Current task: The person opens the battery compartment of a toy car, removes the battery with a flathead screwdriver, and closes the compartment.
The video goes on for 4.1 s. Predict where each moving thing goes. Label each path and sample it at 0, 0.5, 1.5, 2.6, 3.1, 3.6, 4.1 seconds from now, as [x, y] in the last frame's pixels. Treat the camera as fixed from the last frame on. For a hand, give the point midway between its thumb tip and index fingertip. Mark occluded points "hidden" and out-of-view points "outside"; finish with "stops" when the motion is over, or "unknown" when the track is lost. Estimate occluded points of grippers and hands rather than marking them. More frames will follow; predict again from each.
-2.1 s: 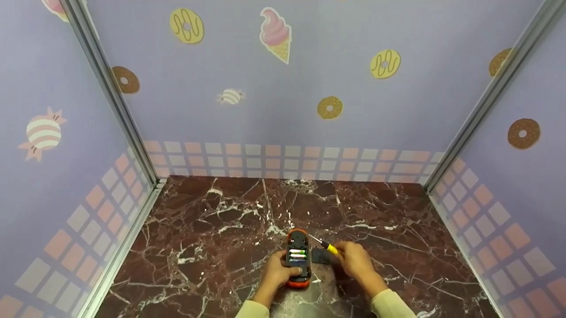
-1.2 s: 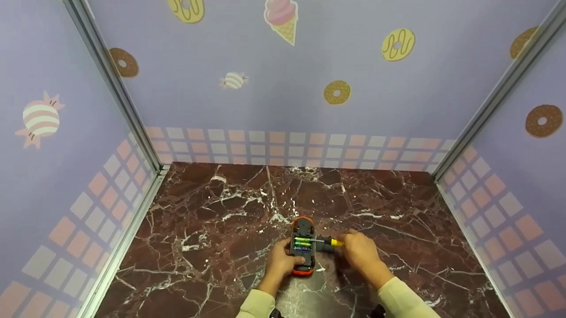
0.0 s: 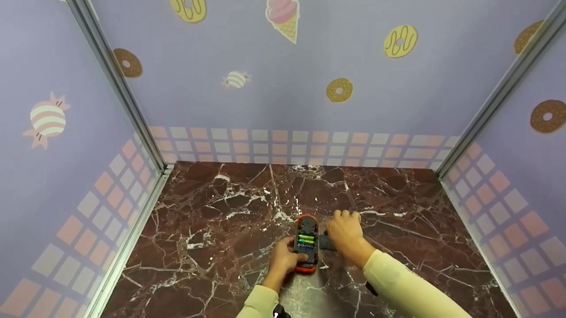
yellow-handled flathead screwdriver: [327, 232] [326, 233] [339, 243] [335, 234] [338, 236] [340, 237] [335, 239]
right hand: [330, 225] [329, 225] [338, 241] [339, 232] [340, 234] [345, 234] [341, 236]

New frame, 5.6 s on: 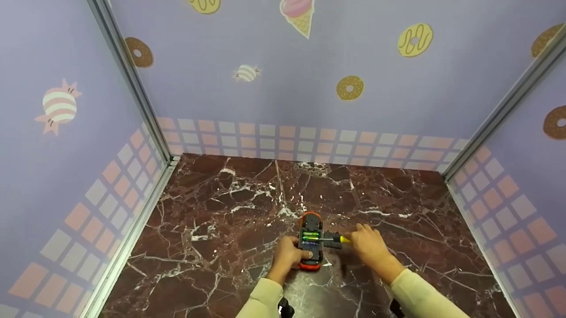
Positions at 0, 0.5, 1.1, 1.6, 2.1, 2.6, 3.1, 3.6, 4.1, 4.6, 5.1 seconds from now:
right hand: [343, 237] [345, 248] [348, 239] [349, 241] [346, 238] [339, 233] [332, 230] [344, 238] [349, 245] [346, 248] [345, 242]

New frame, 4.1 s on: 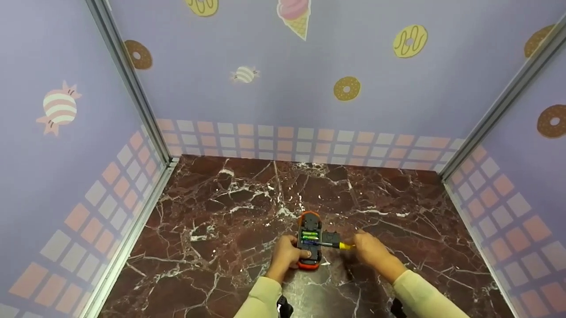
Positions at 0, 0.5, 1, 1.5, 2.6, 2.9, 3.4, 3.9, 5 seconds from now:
yellow-handled flathead screwdriver: [343, 246] [343, 248] [343, 244] [339, 241] [340, 241] [348, 239] [356, 236] [364, 237] [373, 245]
right hand: [347, 243] [344, 246] [343, 241] [343, 238] [343, 237] [353, 237] [361, 235] [365, 238] [370, 242]

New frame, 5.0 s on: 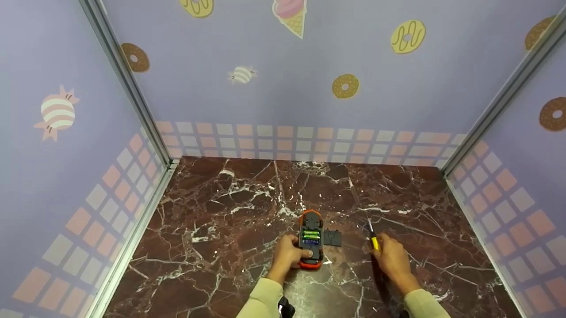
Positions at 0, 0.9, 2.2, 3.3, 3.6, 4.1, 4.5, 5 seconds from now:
left hand: [303, 245] [302, 245] [303, 246] [300, 236] [299, 237] [297, 236] [295, 236] [302, 237]
right hand: [371, 240] [371, 242] [321, 241] [316, 241] [315, 241] [314, 242] [317, 237] [317, 238]

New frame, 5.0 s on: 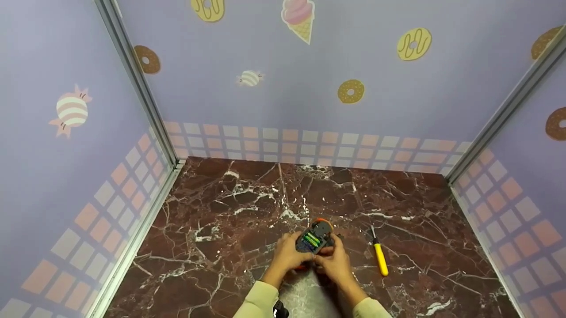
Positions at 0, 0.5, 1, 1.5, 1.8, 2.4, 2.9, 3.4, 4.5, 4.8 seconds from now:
green battery: [314, 237] [314, 237] [314, 237] [314, 238] [313, 237] [314, 237] [313, 237] [314, 235] [329, 232] [337, 234]
right hand: [319, 241] [318, 244] [320, 240] [318, 237] [316, 236] [315, 233] [313, 229] [313, 228] [331, 226] [338, 228]

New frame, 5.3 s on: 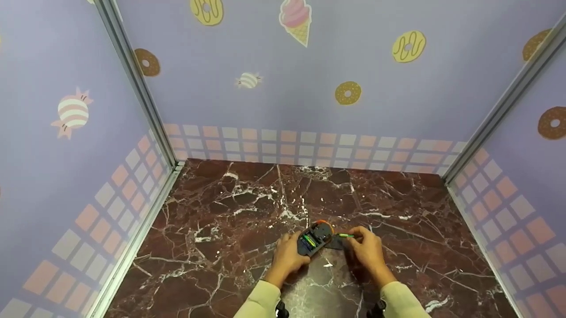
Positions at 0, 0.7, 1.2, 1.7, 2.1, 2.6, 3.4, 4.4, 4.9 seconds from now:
green battery: [345, 236] [350, 245] [348, 247] [349, 247] [349, 248] hidden hidden [354, 248] [354, 248]
right hand: [345, 232] [348, 241] [348, 242] [348, 239] [349, 239] [340, 234] [316, 237] stops

